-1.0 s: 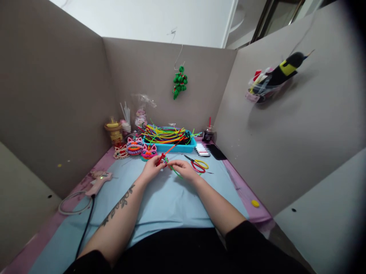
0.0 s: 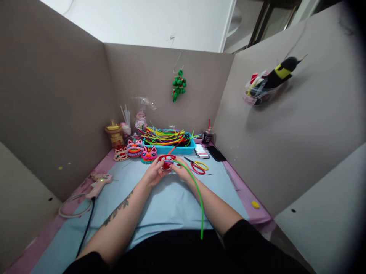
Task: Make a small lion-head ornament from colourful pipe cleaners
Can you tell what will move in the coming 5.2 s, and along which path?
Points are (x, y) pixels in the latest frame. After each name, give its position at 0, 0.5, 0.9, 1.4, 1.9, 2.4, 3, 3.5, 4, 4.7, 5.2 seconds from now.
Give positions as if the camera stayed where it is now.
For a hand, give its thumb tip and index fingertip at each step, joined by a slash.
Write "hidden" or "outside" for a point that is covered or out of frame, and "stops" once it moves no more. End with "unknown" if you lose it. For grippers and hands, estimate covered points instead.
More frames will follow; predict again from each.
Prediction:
red multicoloured pipe-cleaner lion head (unfinished): (167, 163) (157, 159) (159, 161) (161, 163) (164, 165) (162, 161) (161, 158) (167, 157) (167, 159) (169, 161) (170, 161)
green pipe cleaner: (198, 190) (188, 166) (181, 159) (187, 154) (183, 160) (182, 160) (175, 164) (171, 172) (175, 166) (169, 168) (169, 167)
left hand: (164, 160)/(165, 156) (159, 157)/(152, 152) (163, 162)/(156, 150) unknown
right hand: (170, 165)/(169, 160) (176, 163)/(175, 163) (180, 159)/(176, 158) (187, 154)/(184, 149) (181, 158)/(179, 156) (183, 160)/(179, 160) (180, 164)/(178, 164) (174, 165)/(176, 162) (175, 159)/(178, 160) (181, 159)/(177, 156) (181, 160)/(177, 156)

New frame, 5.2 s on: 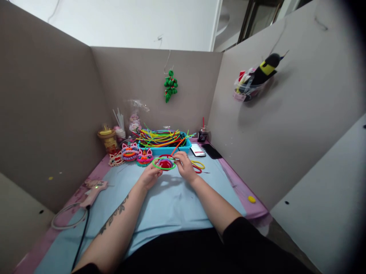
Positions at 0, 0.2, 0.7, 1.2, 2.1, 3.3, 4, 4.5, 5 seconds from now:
green pipe cleaner: (165, 169) (167, 175) (168, 166) (168, 165) (166, 166) (174, 161) (189, 170) (175, 162) hidden
left hand: (163, 168)/(163, 160) (164, 168)/(164, 160) (161, 166)/(157, 157) (162, 167)/(160, 158) (161, 166)/(158, 157) (159, 163)/(156, 158) (163, 166)/(160, 158) (166, 168)/(166, 160) (165, 169)/(164, 159)
right hand: (177, 161)/(172, 158) (177, 161)/(173, 159) (166, 170)/(169, 171) (166, 167)/(168, 172) (176, 160)/(176, 160) (177, 162)/(175, 164) (172, 163)/(171, 163) (171, 163)/(171, 164) (174, 160)/(174, 163)

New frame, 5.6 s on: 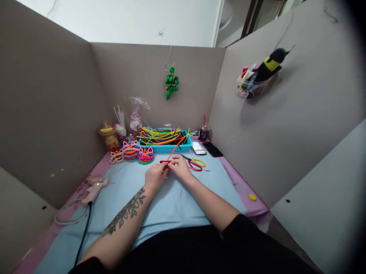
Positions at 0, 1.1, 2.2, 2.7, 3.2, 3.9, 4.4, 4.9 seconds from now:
green pipe cleaner: hidden (181, 165) (188, 190) (188, 192) (172, 194) (184, 188) (187, 186) (186, 180)
right hand: (169, 165)/(169, 167) (181, 165)/(179, 166) (169, 167)/(169, 161) (169, 168)/(170, 162) (168, 168)/(168, 169) (172, 166)/(171, 164) (173, 168)/(175, 170) (177, 158)/(171, 167)

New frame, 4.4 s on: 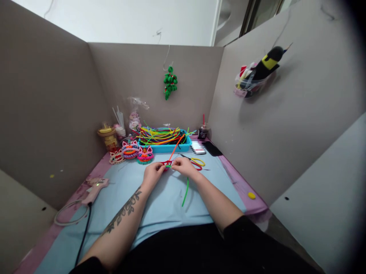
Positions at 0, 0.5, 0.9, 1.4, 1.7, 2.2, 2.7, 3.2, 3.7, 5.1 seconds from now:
green pipe cleaner: (187, 185) (186, 180) (151, 174) (148, 181) (144, 182) (149, 190) (162, 196) (163, 204) (159, 203) (184, 150)
right hand: (173, 168)/(174, 169) (176, 158)/(170, 166) (170, 163)/(170, 160) (170, 166)/(170, 167) (170, 167)/(169, 167) (171, 167)/(170, 168) (170, 169)/(168, 170) (169, 172)/(167, 171) (169, 171)/(168, 171) (168, 165)/(170, 165)

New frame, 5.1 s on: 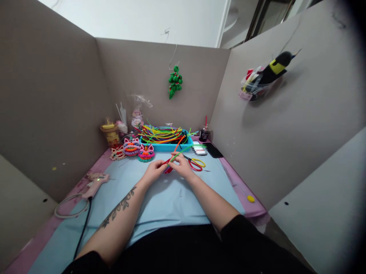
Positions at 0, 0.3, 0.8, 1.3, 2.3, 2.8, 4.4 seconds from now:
green pipe cleaner: (185, 150) (187, 149) (167, 189) (156, 188) (156, 197) (154, 185) (170, 167)
left hand: (169, 165)/(168, 168) (167, 164)/(166, 167) (165, 162)/(165, 165) (167, 164)/(168, 162) (168, 168)/(163, 164) (164, 162)/(162, 161) (166, 168)/(166, 162)
right hand: (169, 163)/(171, 164) (171, 161)/(171, 162) (164, 168)/(162, 169) (171, 162)/(167, 161) (168, 168)/(168, 169) (172, 162)/(171, 164) unknown

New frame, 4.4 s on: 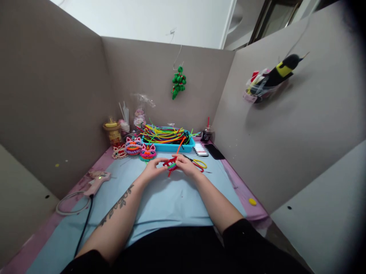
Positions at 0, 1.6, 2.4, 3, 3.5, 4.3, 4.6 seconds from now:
red multicoloured pipe-cleaner lion head (unfinished): (170, 164) (160, 153) (162, 154) (166, 155) (170, 161) (173, 166) (174, 169)
green pipe cleaner: (172, 167) hidden (167, 171) (165, 170) (163, 165) (161, 158) (163, 155)
left hand: (168, 168)/(168, 162) (162, 157)/(160, 154) (165, 160)/(162, 156) (168, 162)/(165, 156) (172, 169)/(173, 166) (173, 165)/(174, 166) (174, 169)/(176, 166)

